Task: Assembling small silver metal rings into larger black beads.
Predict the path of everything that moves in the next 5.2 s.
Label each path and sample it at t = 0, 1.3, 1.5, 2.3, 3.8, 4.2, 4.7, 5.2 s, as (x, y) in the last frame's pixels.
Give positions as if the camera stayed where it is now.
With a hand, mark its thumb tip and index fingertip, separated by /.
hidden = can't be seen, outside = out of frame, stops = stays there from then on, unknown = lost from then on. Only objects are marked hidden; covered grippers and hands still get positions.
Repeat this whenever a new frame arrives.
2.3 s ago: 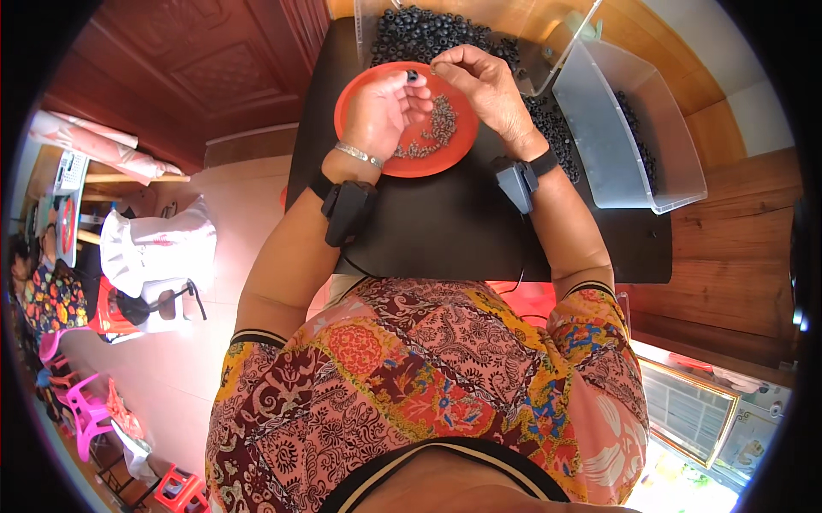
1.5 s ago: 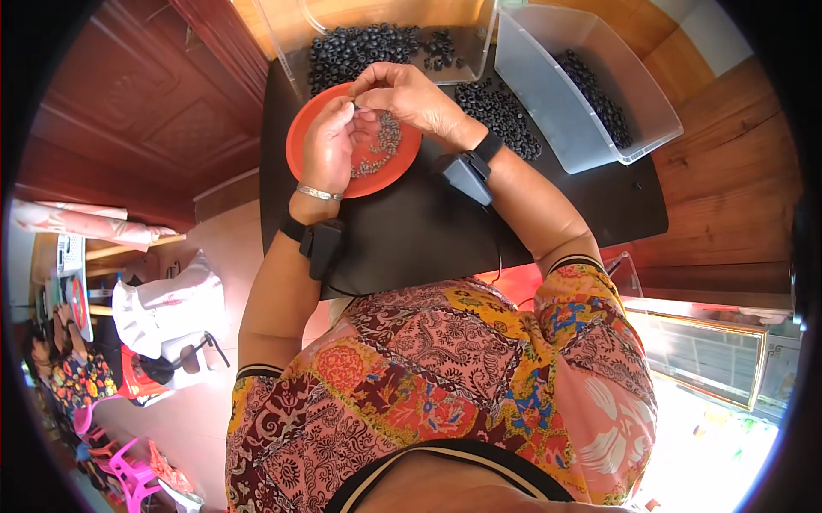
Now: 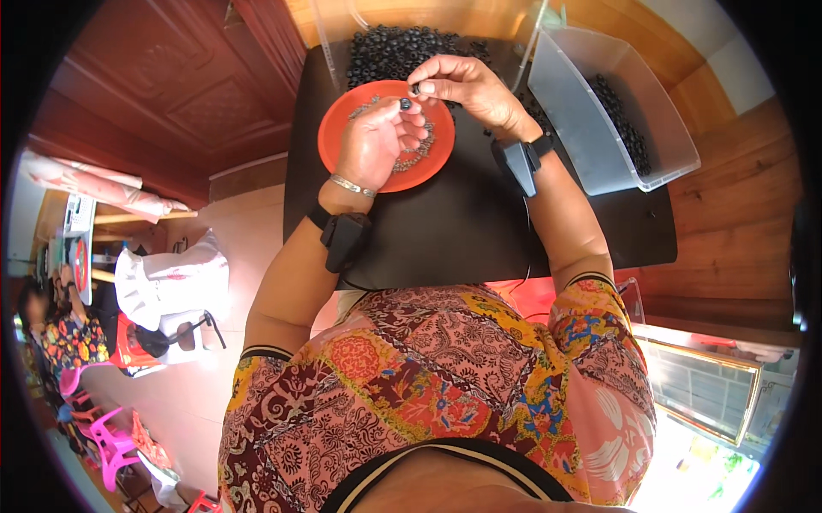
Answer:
large black bead: (405, 104) (392, 98) (392, 98) (389, 109) hidden hidden hidden hidden
small black insert: (416, 88) (392, 93) (392, 94) hidden hidden hidden hidden hidden
large black bead: hidden hidden hidden hidden hidden (424, 104) (407, 102) (406, 101)
left hand: (391, 101)/(411, 110) (381, 99)/(398, 102) (381, 99)/(394, 99) (380, 102)/(397, 98) (379, 100)/(399, 111) (402, 105)/(418, 111) (396, 103)/(410, 103) (394, 102)/(412, 97)
right hand: (423, 86)/(411, 83) (398, 104)/(400, 87) (398, 113)/(399, 91) (392, 120)/(398, 109) (493, 112)/(488, 101) (431, 112)/(427, 99) (417, 111)/(414, 94) (420, 108)/(413, 92)

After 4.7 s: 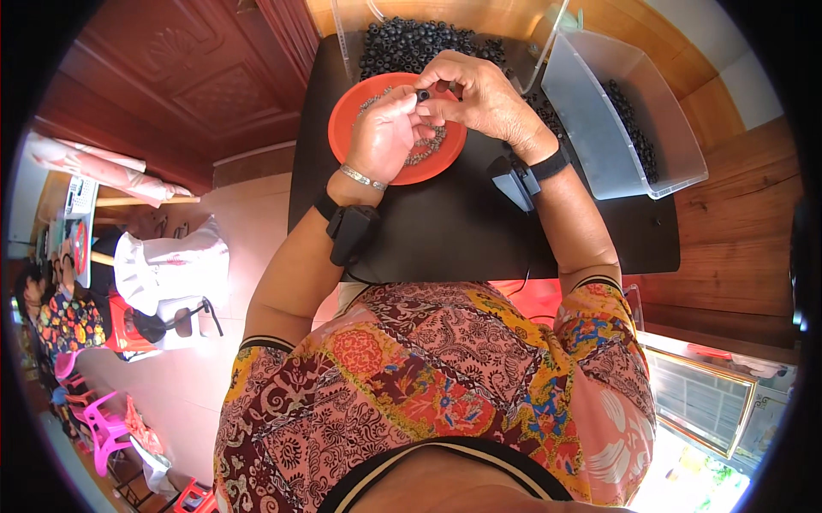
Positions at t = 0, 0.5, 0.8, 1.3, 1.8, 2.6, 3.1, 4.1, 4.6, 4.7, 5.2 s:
large black bead: (421, 95) (420, 93) (422, 94) (418, 93) (418, 93) (379, 77) (384, 80) (401, 94) (395, 91) (393, 90) (387, 88)
left hand: (410, 95)/(424, 96) (408, 94)/(426, 91) (405, 94)/(422, 92) (403, 92)/(423, 90) (404, 91)/(422, 91) (368, 78)/(386, 80) (372, 79)/(393, 82) (397, 92)/(415, 94) (390, 87)/(414, 85) (387, 88)/(412, 85) (378, 86)/(393, 91)
right hand: (431, 104)/(429, 88) (434, 102)/(428, 85) (435, 98)/(431, 82) (432, 99)/(430, 81) (429, 98)/(426, 83) (415, 149)/(407, 146) (418, 151)/(413, 144) (406, 92)/(412, 86) (408, 94)/(413, 93) (407, 95)/(412, 93) (438, 77)/(434, 69)

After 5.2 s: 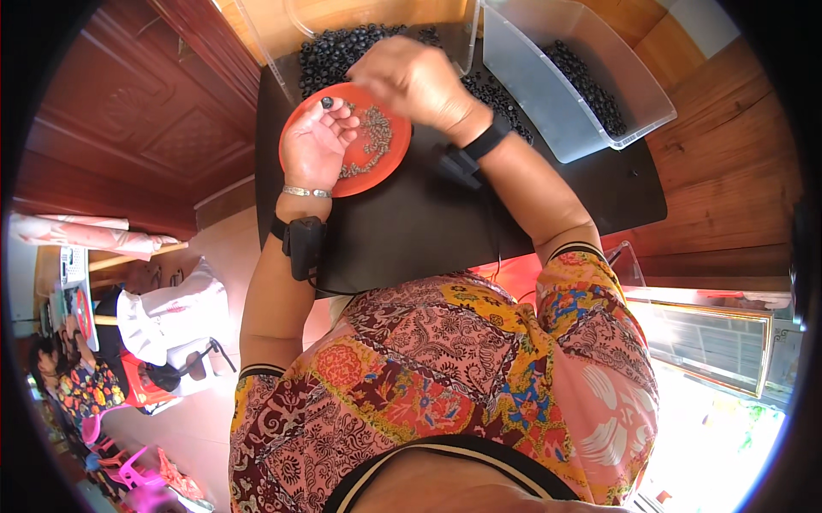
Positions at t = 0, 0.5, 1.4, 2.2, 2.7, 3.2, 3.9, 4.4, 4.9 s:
large black bead: (326, 103) (333, 103) (348, 104) stops
small black insert: hidden hidden (382, 86) (359, 94) (346, 98) stops
left hand: (316, 103)/(333, 104) (321, 104)/(339, 107) (335, 104)/(355, 109) stops
right hand: (369, 80)/(363, 74) (448, 88)/(439, 80) (387, 84)/(376, 85) (363, 98)/(356, 93) (350, 95)/(338, 96) (354, 91)/(341, 94) (358, 96)/(345, 93) (354, 96)/(344, 97) (352, 94)/(342, 98)

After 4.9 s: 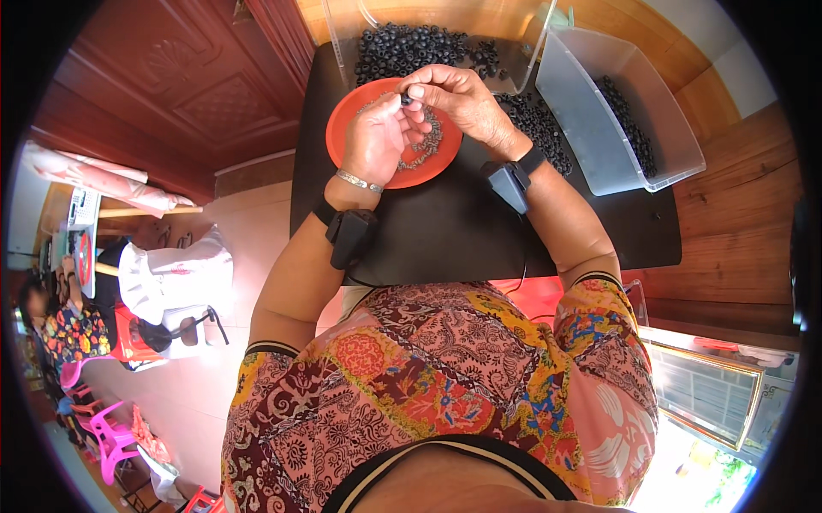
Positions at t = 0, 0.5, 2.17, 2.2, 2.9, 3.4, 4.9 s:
large black bead: (406, 99) (405, 100) (404, 84) (411, 67) hidden hidden hidden
handful of black beads: (393, 49) (393, 49) (393, 49) (393, 49) (393, 49) (381, 58) (474, 157)
left hand: (394, 95)/(413, 102) (392, 97)/(412, 103) (383, 94)/(402, 97) (381, 92)/(401, 95) (362, 86)/(374, 89) (365, 98)/(378, 100) (356, 84)/(370, 91)
right hand: (413, 91)/(402, 92) (413, 90)/(403, 94) (412, 91)/(413, 76) (417, 77)/(419, 64) (455, 52)/(456, 37) (373, 73)/(368, 57) (463, 126)/(452, 109)

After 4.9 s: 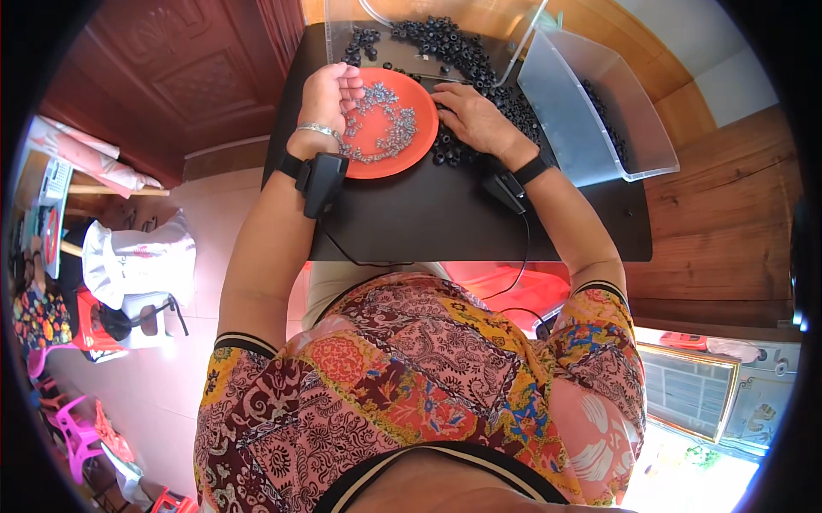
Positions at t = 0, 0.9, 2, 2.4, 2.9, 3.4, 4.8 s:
large black bead: hidden hidden (416, 95) (377, 146) (380, 164) (391, 172) (378, 178)
handful of black beads: (455, 139) (469, 113) stops
left hand: (342, 64)/(355, 72) (353, 62)/(367, 71) (366, 69)/(383, 80) (362, 143)/(383, 142) (366, 164)/(393, 161) (368, 169)/(394, 167) (363, 177)/(384, 182)
right hand: (442, 115)/(433, 97) (455, 133)/(450, 120) (420, 110)/(416, 92) (381, 158)/(371, 134) (388, 180)/(387, 153) (391, 192)/(391, 170) (462, 351)/(467, 342)

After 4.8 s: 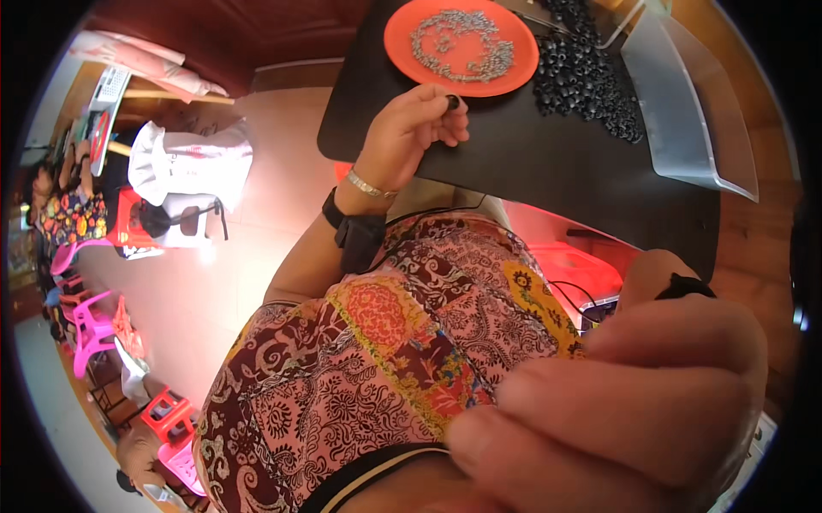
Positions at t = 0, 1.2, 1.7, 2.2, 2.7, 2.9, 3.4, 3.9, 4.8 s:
large black bead: (452, 103) (444, 113) (443, 112) (447, 111) (453, 113) (452, 113) (453, 113) (450, 112) (463, 138)
left hand: (437, 97)/(458, 109) (431, 109)/(454, 118) (429, 111)/(451, 116) (433, 109)/(452, 116) (440, 111)/(458, 120) (440, 112)/(459, 120) (440, 113)/(460, 119) (438, 110)/(458, 116) (455, 133)/(477, 141)
right hand: (525, 298)/(535, 286) (576, 101)/(568, 89) (588, 95)/(583, 84) (468, 58)/(458, 55) (461, 49)/(432, 41) (483, 42)/(468, 41) (445, 47)/(433, 47) (440, 48)/(441, 41) (474, 144)/(473, 135)

